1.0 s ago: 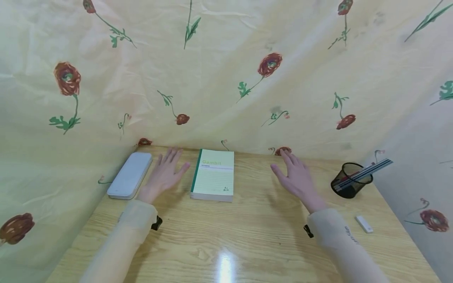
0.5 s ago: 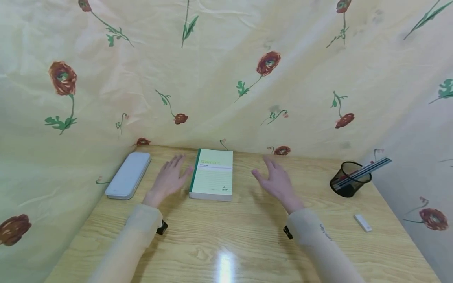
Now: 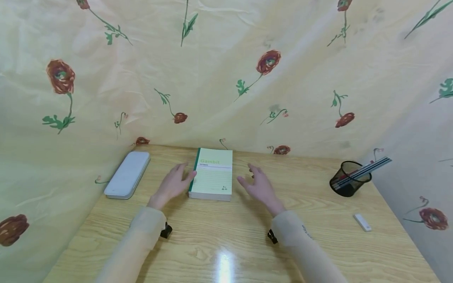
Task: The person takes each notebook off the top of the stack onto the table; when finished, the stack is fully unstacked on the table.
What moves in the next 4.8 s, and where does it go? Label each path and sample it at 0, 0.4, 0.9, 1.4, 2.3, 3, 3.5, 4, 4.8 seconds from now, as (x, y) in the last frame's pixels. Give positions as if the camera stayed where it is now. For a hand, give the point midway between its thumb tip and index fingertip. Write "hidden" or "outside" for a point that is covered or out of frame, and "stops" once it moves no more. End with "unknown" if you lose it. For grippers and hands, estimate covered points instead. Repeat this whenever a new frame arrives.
light green notebook: (212, 171) (212, 171) (212, 171) (212, 171) (209, 170) (198, 169) (182, 165) (170, 163) (170, 171)
left hand: (198, 167) (201, 170) (202, 175) (202, 177) (198, 178) (185, 175) (168, 171) (155, 168) (157, 176)
right hand: (251, 171) (242, 177) (237, 181) stops

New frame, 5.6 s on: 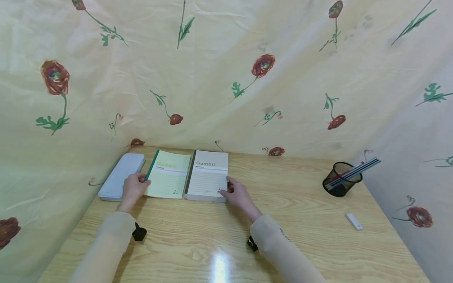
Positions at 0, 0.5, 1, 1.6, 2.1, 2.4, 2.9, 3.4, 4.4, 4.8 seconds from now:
left hand: (155, 179) (155, 180) (154, 182) (153, 178) (163, 171) (170, 170) (184, 173) (192, 178) (196, 183) (197, 183)

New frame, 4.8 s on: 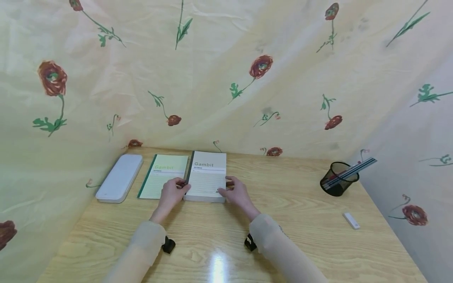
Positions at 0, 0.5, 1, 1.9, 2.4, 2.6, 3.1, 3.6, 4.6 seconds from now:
gray notebook: (207, 174) (207, 174) (207, 174) (212, 174) (221, 173) (225, 172) (237, 168) (250, 172) (251, 179)
right hand: (230, 183) (231, 183) (230, 184) (236, 181) (244, 179) (249, 178) (263, 175) (274, 179) (274, 186)

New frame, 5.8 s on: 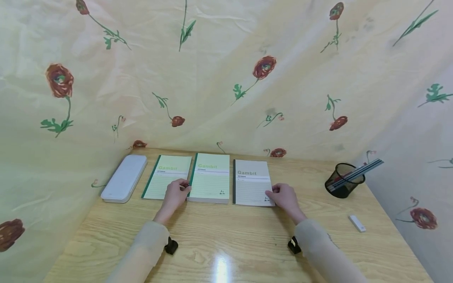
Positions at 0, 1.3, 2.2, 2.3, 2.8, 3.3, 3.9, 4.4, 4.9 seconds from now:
right hand: (277, 192) (270, 184) (250, 182) (248, 183) (238, 185) (233, 189) (231, 191) (233, 190) (238, 185)

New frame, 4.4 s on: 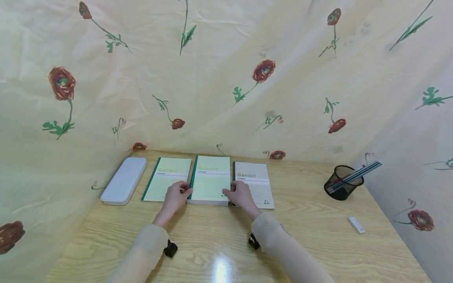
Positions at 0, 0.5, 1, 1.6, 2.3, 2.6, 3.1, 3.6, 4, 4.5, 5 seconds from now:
light green notebook: (211, 178) (215, 177) (222, 177) (237, 173) (265, 170) (276, 173) (291, 177) (298, 184) (295, 188) stops
right hand: (233, 192) (238, 186) (246, 184) (262, 180) (291, 178) (302, 182) (317, 187) (326, 193) (324, 197) stops

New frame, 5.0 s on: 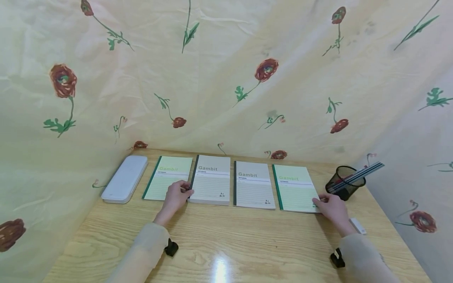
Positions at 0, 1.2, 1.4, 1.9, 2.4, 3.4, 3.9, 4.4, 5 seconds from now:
right hand: (324, 199) (307, 190) (298, 187) (277, 181) (258, 178) (236, 183) stops

